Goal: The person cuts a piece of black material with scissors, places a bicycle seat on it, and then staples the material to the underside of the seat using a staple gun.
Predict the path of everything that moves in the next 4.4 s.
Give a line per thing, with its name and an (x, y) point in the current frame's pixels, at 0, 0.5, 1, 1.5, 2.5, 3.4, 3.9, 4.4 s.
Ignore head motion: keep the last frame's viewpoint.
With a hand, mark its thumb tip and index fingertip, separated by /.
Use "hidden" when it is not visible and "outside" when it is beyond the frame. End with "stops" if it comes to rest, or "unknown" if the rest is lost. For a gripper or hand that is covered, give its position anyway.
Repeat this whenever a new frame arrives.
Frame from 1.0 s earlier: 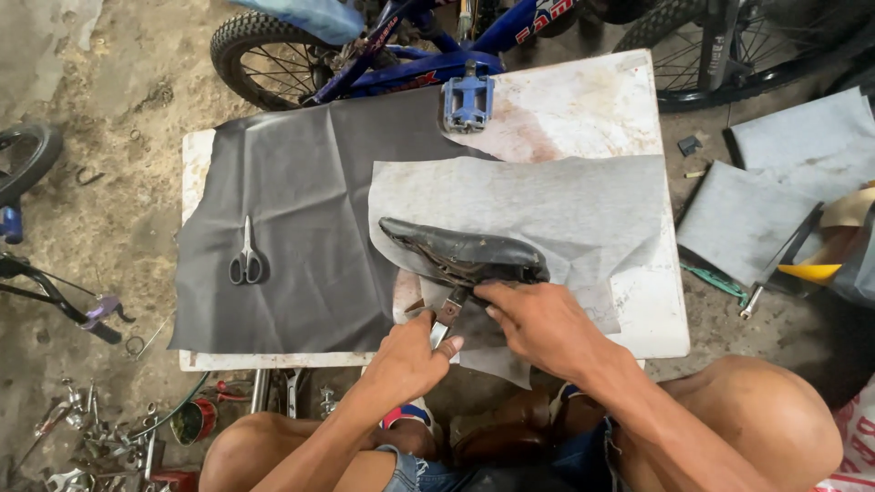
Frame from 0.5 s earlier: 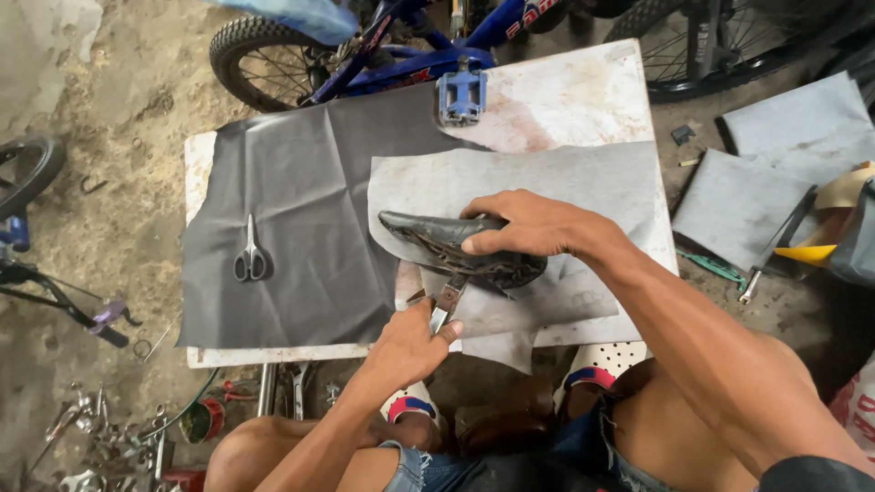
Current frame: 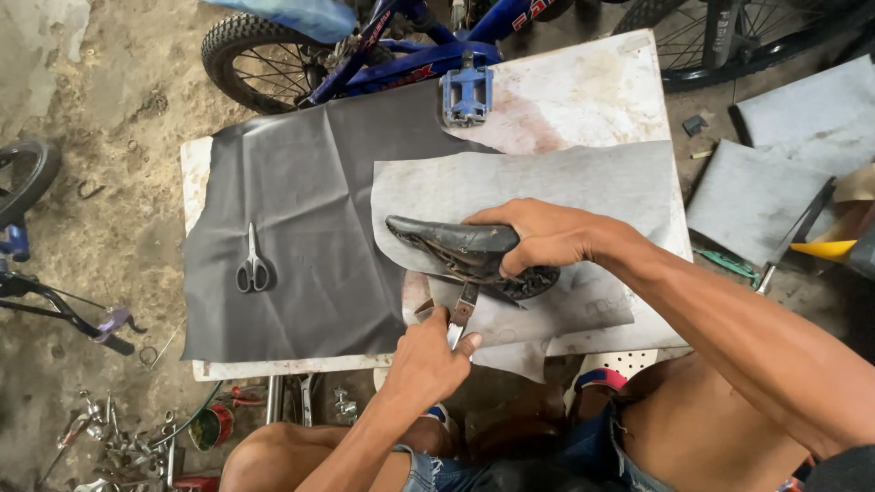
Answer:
black bicycle seat: (473, 253) (454, 244) (456, 256) (458, 262) (469, 274) (463, 266) stops
metal staple gun: (461, 314) (463, 308) (466, 320) (463, 319) (449, 333) (334, 298) (312, 337) (312, 337)
left hand: (474, 335)/(447, 326) (478, 333)/(453, 326) (476, 334)/(451, 333) (476, 336)/(452, 335) (466, 362)/(448, 342) (372, 322)/(325, 312) outside unknown
right hand: (514, 276)/(467, 229) (505, 272)/(454, 231) (505, 285)/(455, 234) (504, 291)/(457, 243) (499, 281)/(474, 239) (505, 268)/(501, 217) (512, 266)/(507, 216) (512, 267)/(510, 217)

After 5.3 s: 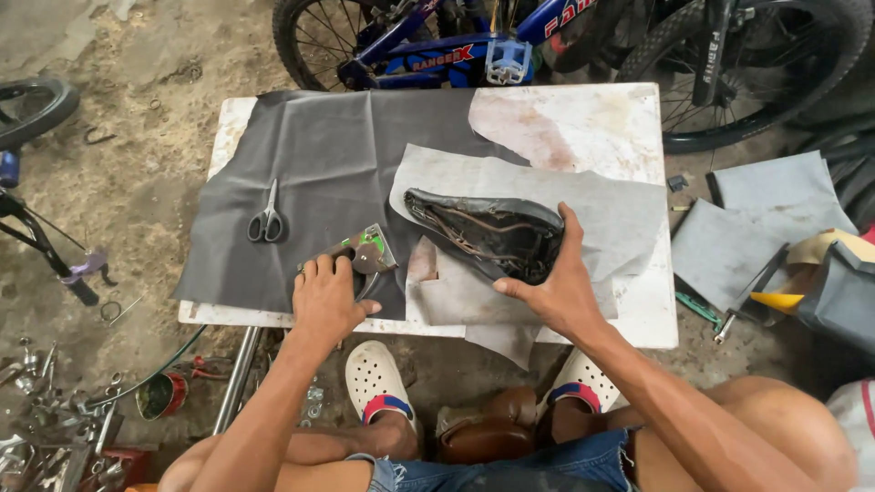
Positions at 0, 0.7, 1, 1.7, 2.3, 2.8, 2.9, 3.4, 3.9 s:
black bicycle seat: (488, 234) (481, 242) (481, 249) (478, 247) (471, 250) (462, 252) (461, 248) (461, 253) (473, 256)
metal staple gun: (364, 256) (455, 314) (451, 311) (460, 305) (459, 302) (455, 300) (456, 294) (452, 308) (432, 336)
left hand: (377, 306)/(344, 267) (448, 344)/(422, 333) (451, 338)/(424, 329) (462, 326)/(434, 317) (468, 326)/(441, 312) (464, 326)/(434, 318) (464, 325)/(435, 319) (460, 320)/(438, 312) (431, 363)/(401, 355)
right hand: (496, 284)/(565, 206) (501, 279)/(559, 211) (491, 304)/(554, 221) (494, 296)/(543, 225) (500, 289)/(507, 258) (501, 296)/(503, 274) (499, 297)/(503, 275) (501, 297)/(505, 274) (506, 296)/(516, 255)

